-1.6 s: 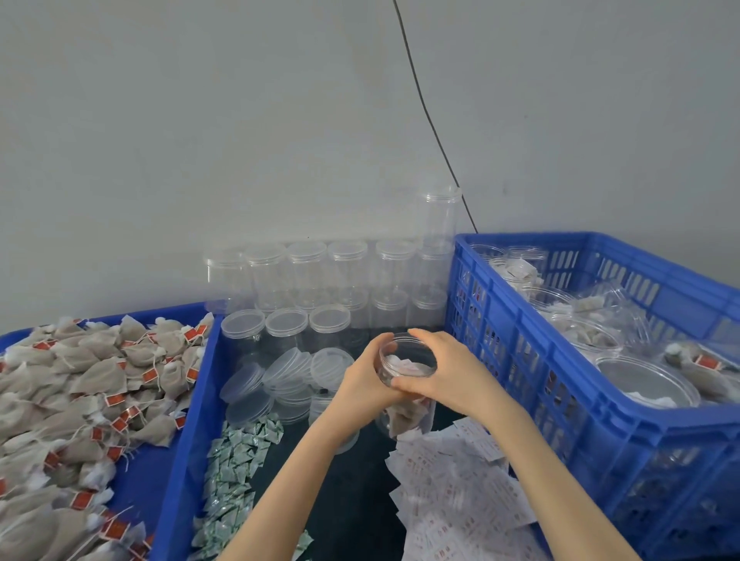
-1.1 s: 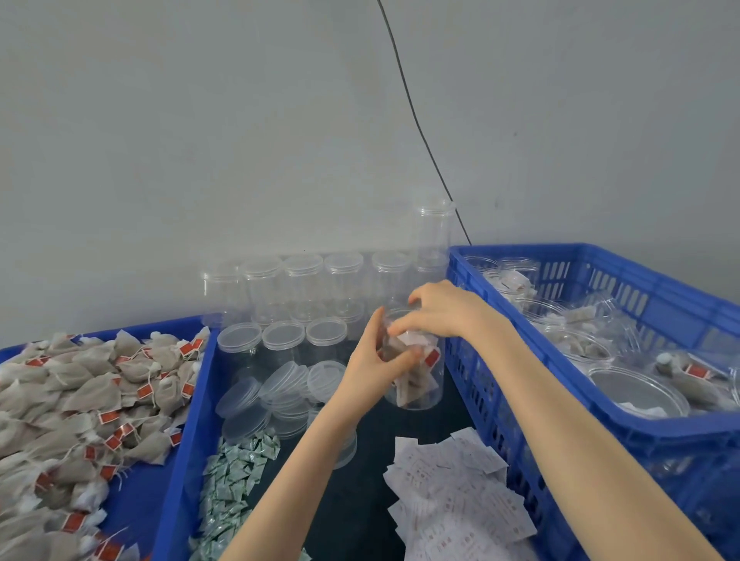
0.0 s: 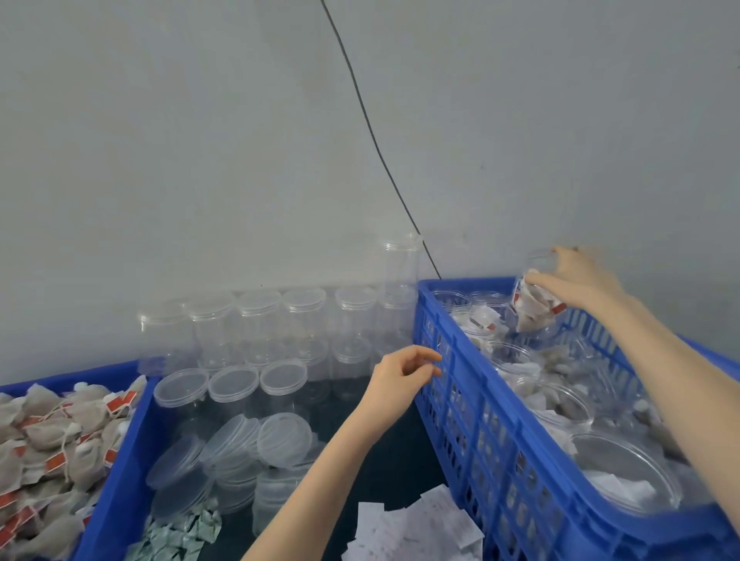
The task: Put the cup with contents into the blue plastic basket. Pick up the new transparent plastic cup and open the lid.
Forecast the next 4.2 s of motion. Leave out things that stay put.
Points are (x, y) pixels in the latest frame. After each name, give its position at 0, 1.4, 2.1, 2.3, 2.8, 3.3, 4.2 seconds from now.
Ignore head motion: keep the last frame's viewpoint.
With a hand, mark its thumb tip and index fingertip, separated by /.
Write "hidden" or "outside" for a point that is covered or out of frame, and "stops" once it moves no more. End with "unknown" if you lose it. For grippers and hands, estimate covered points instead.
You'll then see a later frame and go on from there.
clear plastic cup with tea bags: (540, 295) (516, 316) stops
clear plastic cup: (400, 261) (400, 261) (389, 264) (339, 284) (276, 370) (286, 424) (288, 431)
clear round plastic lid: (400, 241) (400, 241) (385, 242) (335, 259) (267, 343) (277, 393) (274, 402)
left hand: (429, 366)/(444, 361) (347, 394)/(358, 386) (295, 367)/(306, 358) (295, 335)/(284, 315) (292, 362)/(269, 320) (302, 399)/(296, 370) (302, 403)/(282, 358)
right hand: (525, 277)/(547, 264) (395, 262)/(425, 257) (364, 274)/(409, 266) (316, 302)/(364, 285) (257, 407)/(291, 347) (275, 455)/(286, 403) (265, 467)/(301, 399)

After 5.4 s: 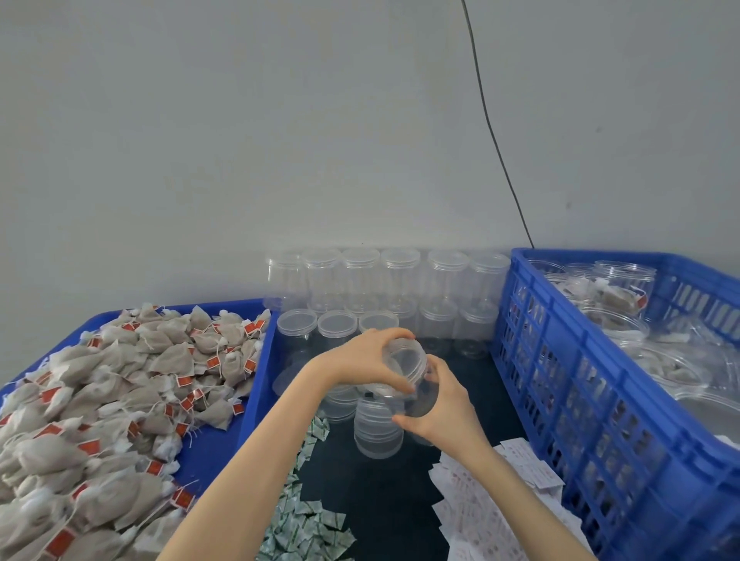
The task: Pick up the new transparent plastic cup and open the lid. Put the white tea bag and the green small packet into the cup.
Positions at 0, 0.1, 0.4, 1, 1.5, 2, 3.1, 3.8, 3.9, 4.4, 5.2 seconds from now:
clear plastic cup: (409, 383) (412, 382) (454, 387) (463, 384) (430, 379) (332, 435) (298, 437) (286, 425) stops
clear round plastic lid: (399, 360) (391, 333) (388, 337) hidden hidden (416, 387) stops
white tea bag with red tag: hidden hidden hidden hidden hidden hidden (271, 363) (277, 434) (276, 436) stops
left hand: (418, 385)/(416, 331) (422, 343)/(390, 311) (409, 347)/(372, 325) (428, 404)/(432, 368) (400, 383)/(401, 346) (234, 380)/(219, 365) (267, 368)/(278, 351) (254, 371)/(265, 346) (226, 369)/(233, 349) (172, 410)/(177, 400) (178, 366)/(185, 359)
right hand: (389, 418)/(416, 356) (394, 413)/(423, 356) (424, 398)/(464, 358) (434, 402)/(469, 357) (399, 400)/(431, 350) (310, 464)/(337, 399) (271, 459)/(305, 399) (258, 454)/(291, 393) (261, 456)/(290, 394) (255, 461)/(290, 399) (254, 460)/(289, 395)

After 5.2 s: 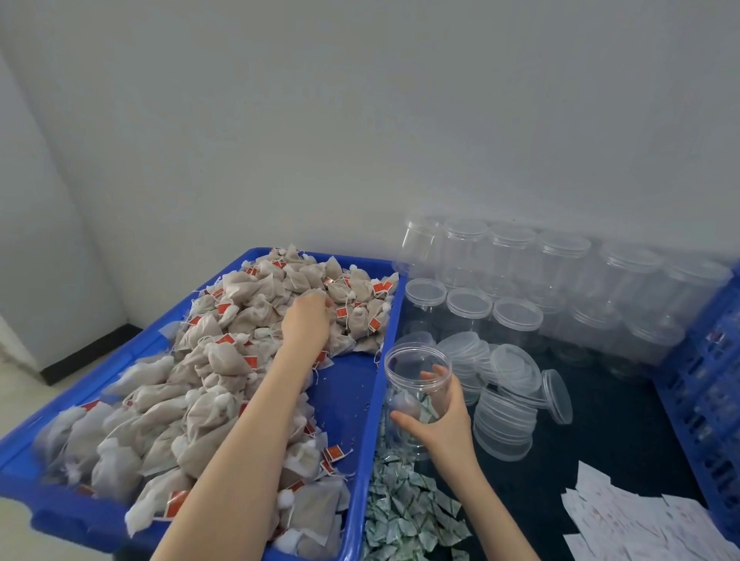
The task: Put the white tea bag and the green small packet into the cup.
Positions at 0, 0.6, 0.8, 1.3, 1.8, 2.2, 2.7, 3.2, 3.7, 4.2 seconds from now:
clear plastic cup: (417, 400) (416, 403) (417, 401) (425, 411) (413, 448) (412, 474) (413, 473) (414, 471) (414, 479) (416, 476)
white tea bag with red tag: hidden (415, 305) (424, 335) (416, 412) (402, 455) (400, 477) (399, 476) (398, 478) hidden hidden
white tea bag with red tag: hidden hidden hidden hidden hidden hidden (324, 422) (369, 381) (433, 432) hidden
left hand: (322, 310)/(326, 305) (420, 290)/(422, 279) (431, 318)/(436, 309) (409, 348)/(422, 339) (319, 470)/(337, 454) (313, 444)/(320, 436) (346, 396)/(334, 390) (389, 348)/(383, 350) (455, 404)/(444, 401) (420, 446)/(443, 450)
right hand: (385, 420)/(426, 367) (390, 422)/(427, 366) (391, 420)/(427, 366) (395, 436)/(433, 376) (379, 490)/(421, 411) (374, 512)/(421, 433) (376, 517)/(423, 433) (374, 514)/(420, 432) (374, 513)/(426, 432) (376, 515)/(421, 428)

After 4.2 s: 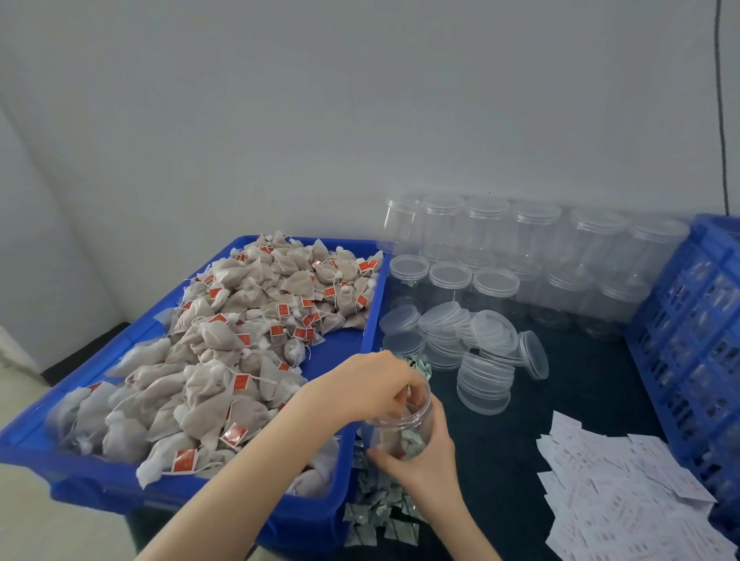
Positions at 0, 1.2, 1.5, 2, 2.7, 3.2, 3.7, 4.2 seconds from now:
clear plastic cup: (399, 426) (396, 425) (397, 424) (395, 426) (417, 416) (410, 423) (406, 421) (403, 424)
white tea bag with red tag: hidden hidden (318, 398) (389, 349) (418, 394) (411, 434) (412, 418) (411, 420)
left hand: (401, 399)/(422, 402) (318, 431)/(334, 431) (325, 388)/(330, 389) (380, 337)/(394, 340) (416, 370)/(427, 369) (415, 411)/(431, 417) (316, 423)/(329, 422) (326, 434)/(331, 428)
right hand: (364, 460)/(402, 384) (366, 466)/(403, 393) (364, 469)/(405, 391) (363, 469)/(402, 393) (382, 451)/(424, 380) (373, 457)/(417, 384) (375, 461)/(416, 388) (374, 463)/(416, 390)

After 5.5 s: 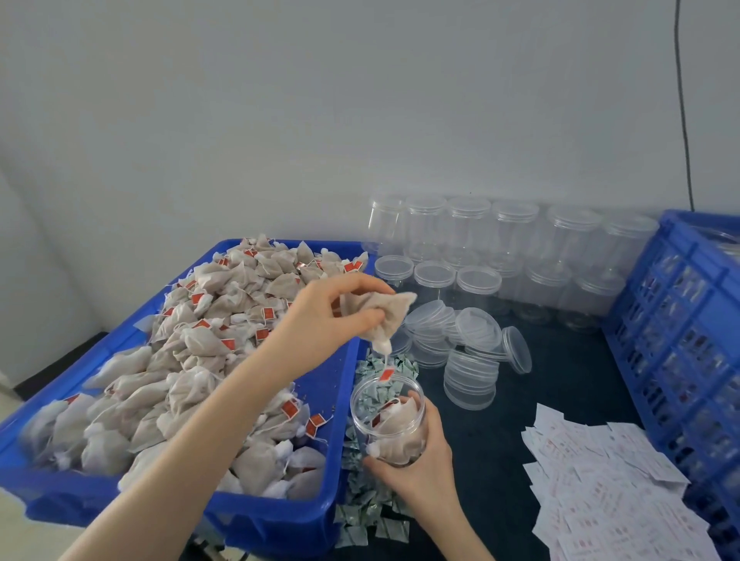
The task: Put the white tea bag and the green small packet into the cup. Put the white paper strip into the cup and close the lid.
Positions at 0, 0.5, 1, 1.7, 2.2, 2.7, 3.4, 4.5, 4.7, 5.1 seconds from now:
clear plastic cup: (390, 425) (418, 421) (436, 420) (494, 416) (506, 418) (498, 421) (481, 432) (576, 433) (589, 436) (593, 439)
white tea bag with red tag: (379, 315) (420, 409) (448, 409) (486, 408) (497, 410) (489, 412) (485, 434) (567, 423) (578, 426) (581, 426)
small green packet: hidden hidden hidden hidden hidden (459, 347) (476, 424) (566, 448) (574, 450) (577, 452)
left hand: (384, 312)/(399, 294) (418, 382)/(425, 384) (436, 401)/(446, 418) (415, 446)/(416, 431) (417, 428)/(417, 426) (446, 358)/(447, 347) (486, 418)/(491, 418) unknown
right hand: (354, 464)/(402, 388) (378, 457)/(427, 388) (398, 453)/(442, 383) (454, 448)/(500, 392) (467, 451)/(513, 396) (460, 454)/(503, 400) (444, 462)/(486, 408) (532, 469)/(581, 410) (543, 471)/(591, 416) (549, 468)/(598, 417)

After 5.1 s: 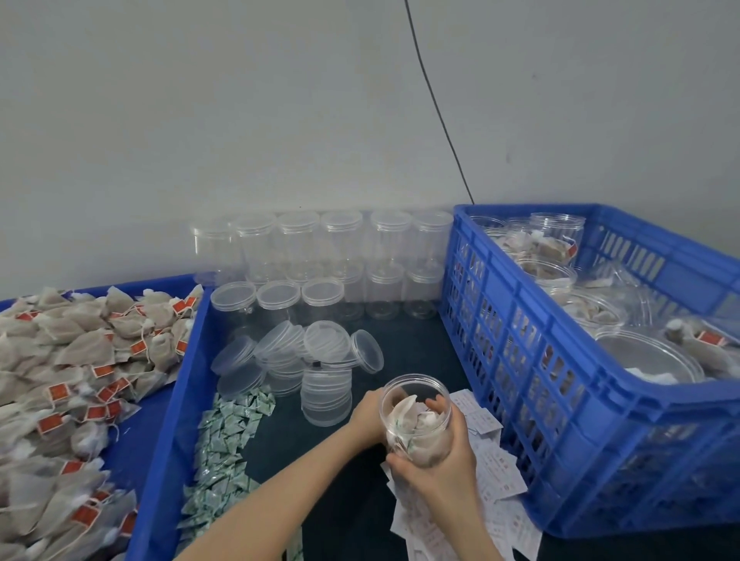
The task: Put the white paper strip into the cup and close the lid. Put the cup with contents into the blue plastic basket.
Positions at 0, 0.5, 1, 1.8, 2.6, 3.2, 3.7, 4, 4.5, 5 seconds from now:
clear plastic cup: (416, 425) (415, 423) (410, 423) (400, 410) (382, 410) (392, 398) (445, 301) (527, 235) (663, 235) (655, 313)
white paper strip: hidden (407, 356) (410, 405) (397, 391) (378, 396) (385, 380) (462, 289) (554, 222) (694, 222) (653, 316)
right hand: (382, 468)/(420, 402) (381, 466)/(422, 400) (377, 460)/(416, 394) (379, 434)/(407, 378) (375, 417)/(368, 353) (383, 401)/(388, 354) (444, 278)/(440, 239) (537, 195)/(538, 169) (661, 204)/(684, 170) (631, 298)/(637, 269)

